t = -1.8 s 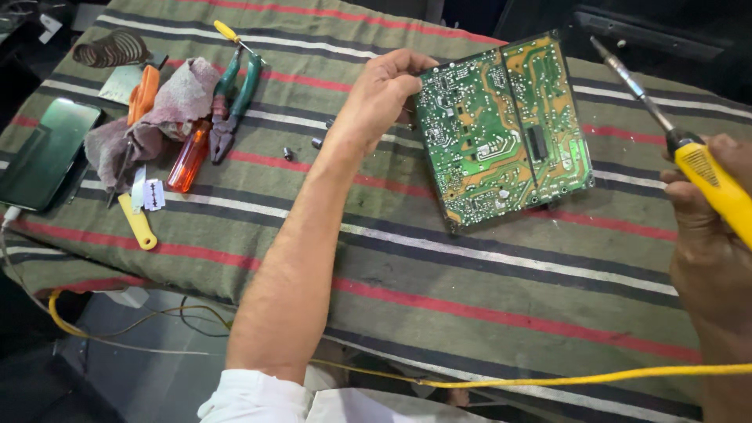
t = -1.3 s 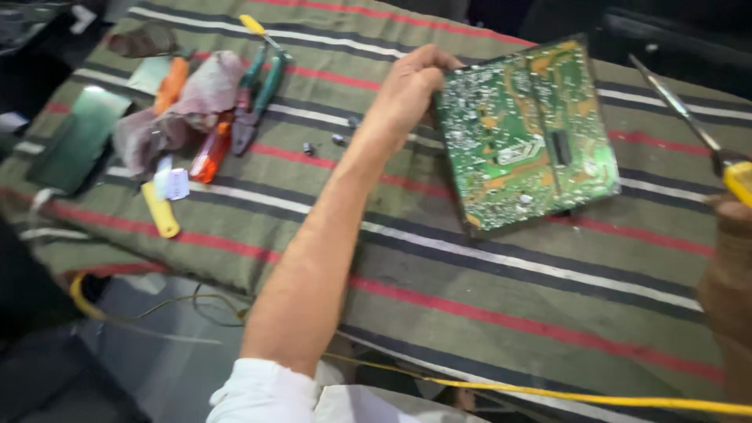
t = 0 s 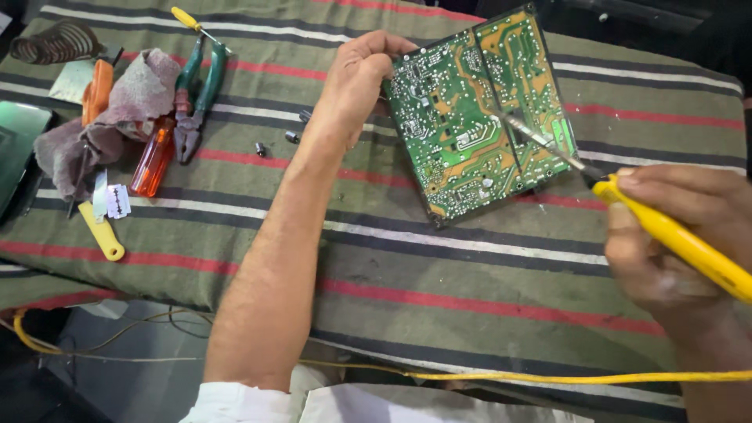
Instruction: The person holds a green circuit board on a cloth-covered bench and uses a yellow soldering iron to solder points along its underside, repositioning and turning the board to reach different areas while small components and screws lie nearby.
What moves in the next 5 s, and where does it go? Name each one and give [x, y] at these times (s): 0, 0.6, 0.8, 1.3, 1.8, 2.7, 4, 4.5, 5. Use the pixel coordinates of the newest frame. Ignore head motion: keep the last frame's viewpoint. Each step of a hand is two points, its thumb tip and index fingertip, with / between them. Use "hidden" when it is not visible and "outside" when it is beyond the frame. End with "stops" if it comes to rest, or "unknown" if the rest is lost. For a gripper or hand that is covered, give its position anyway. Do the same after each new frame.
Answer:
yellow soldering iron: [629, 206] [580, 198] [578, 197] [574, 196] [565, 199] [523, 237] [582, 198] [566, 201] [564, 200]
right hand: [624, 202]/[631, 189] [565, 189]/[570, 170] [560, 189]/[566, 167] [553, 188]/[563, 166] [547, 193]/[555, 172] [511, 230]/[506, 207] [560, 187]/[574, 169] [544, 192]/[556, 173] [552, 192]/[559, 175]

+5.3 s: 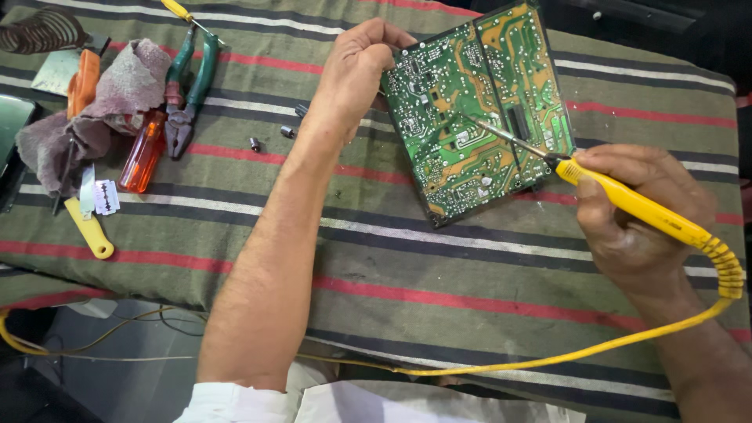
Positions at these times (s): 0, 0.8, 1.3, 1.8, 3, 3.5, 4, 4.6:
yellow soldering iron: [590, 182] [614, 152] [608, 136] [616, 136] [604, 138] stops
right hand: [584, 173]/[588, 162] [626, 145]/[617, 139] [631, 131]/[611, 133] [644, 129]/[627, 131] [633, 129]/[613, 134] [638, 128]/[618, 134] [638, 132]/[617, 134] [631, 130]/[613, 133]

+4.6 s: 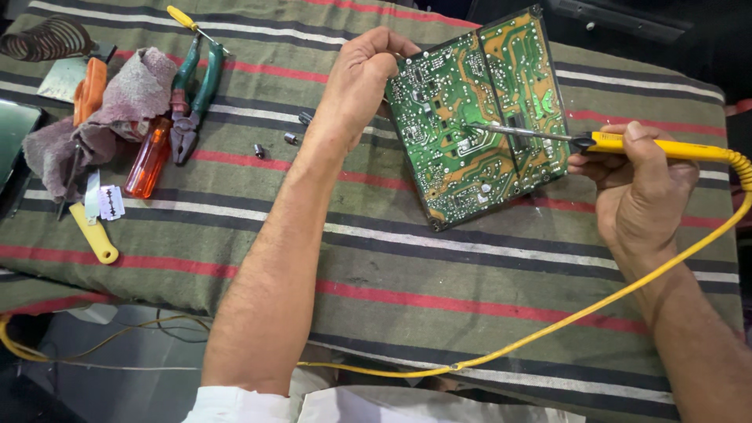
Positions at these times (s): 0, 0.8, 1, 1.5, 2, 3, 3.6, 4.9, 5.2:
yellow soldering iron: [606, 142] [621, 140] [623, 140] [615, 141] [607, 142] [629, 137] [632, 134] [619, 147] [621, 151]
right hand: [634, 136]/[616, 139] [655, 136]/[633, 140] [657, 137]/[635, 143] [642, 135]/[625, 137] [638, 133]/[616, 139] [660, 133]/[636, 132] [664, 132]/[646, 132] [650, 145]/[638, 141] [650, 147]/[634, 152]

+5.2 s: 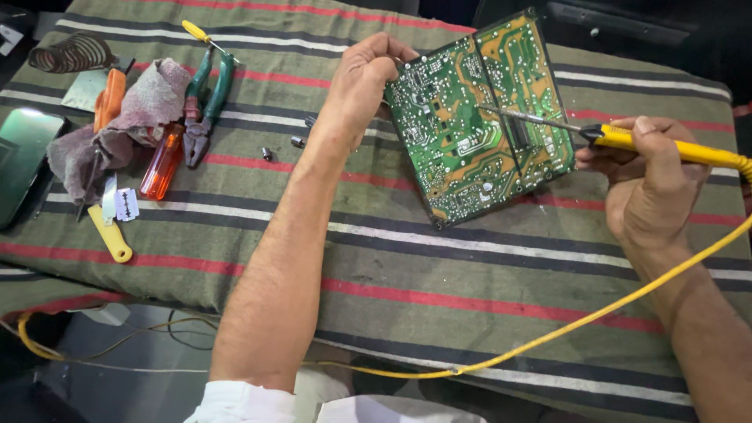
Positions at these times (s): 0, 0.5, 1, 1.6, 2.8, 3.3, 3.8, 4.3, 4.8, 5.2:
yellow soldering iron: [616, 137] [616, 136] [633, 138] [572, 155] [553, 154] [551, 156] [552, 157] [575, 160] [521, 226] [516, 225]
right hand: [644, 132]/[629, 137] [645, 130]/[630, 137] [669, 133]/[641, 142] [597, 144]/[577, 150] [576, 144]/[559, 148] [573, 145]/[556, 151] [574, 145]/[557, 151] [579, 165]/[577, 146] [510, 229]/[498, 216] [505, 227]/[493, 217]

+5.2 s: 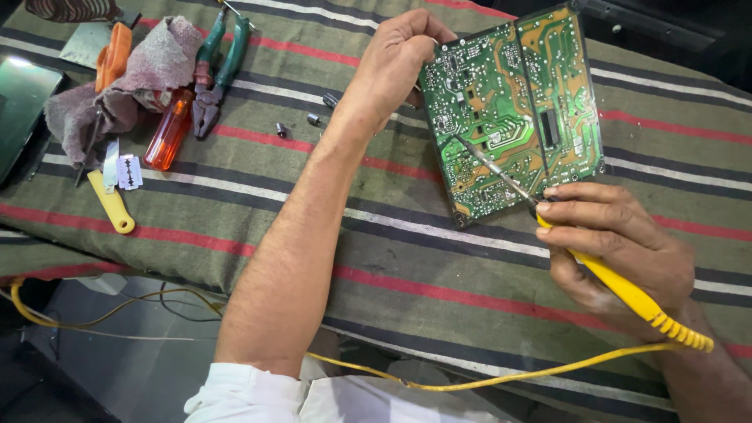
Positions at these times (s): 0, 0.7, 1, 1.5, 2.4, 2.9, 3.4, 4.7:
yellow soldering iron: [568, 242] [550, 268] [556, 272] [552, 254] [566, 238] [566, 240] [565, 243] [562, 245]
right hand: [552, 242]/[545, 232] [539, 271]/[522, 244] [545, 272]/[529, 245] [540, 250]/[528, 237] [549, 226]/[550, 213] [547, 228]/[548, 216] [545, 231]/[549, 221] [542, 232]/[547, 226]

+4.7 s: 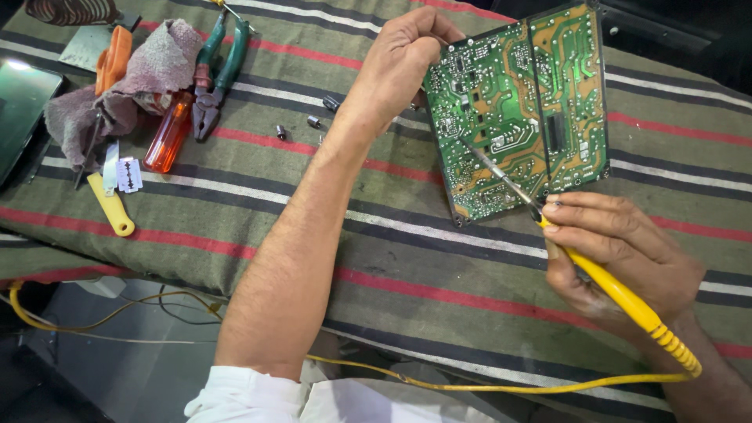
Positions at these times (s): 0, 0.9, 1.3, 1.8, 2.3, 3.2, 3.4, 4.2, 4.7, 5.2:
green circuit board: [517, 114] [514, 116] [512, 117] [515, 116] [517, 114] [532, 118] [533, 118] [546, 116] [544, 127] [543, 133]
yellow soldering iron: [569, 248] [550, 265] [548, 266] [540, 273] [596, 238] [721, 147] [678, 144] [688, 144] [681, 150] [667, 171]
left hand: [433, 51]/[458, 42] [430, 51]/[455, 44] [430, 52]/[454, 45] [431, 52]/[455, 44] [431, 54]/[459, 43] [445, 55]/[474, 44] [445, 55]/[474, 44] [457, 52]/[487, 39] [467, 44]/[492, 37] [443, 30]/[461, 40]
right hand: [548, 235]/[553, 229] [537, 250]/[526, 241] [537, 253]/[524, 243] [529, 279]/[522, 250] [585, 228]/[591, 217] [698, 146]/[707, 122] [652, 147]/[657, 137] [623, 155]/[661, 134] [620, 160]/[655, 137] [585, 223]/[639, 174]

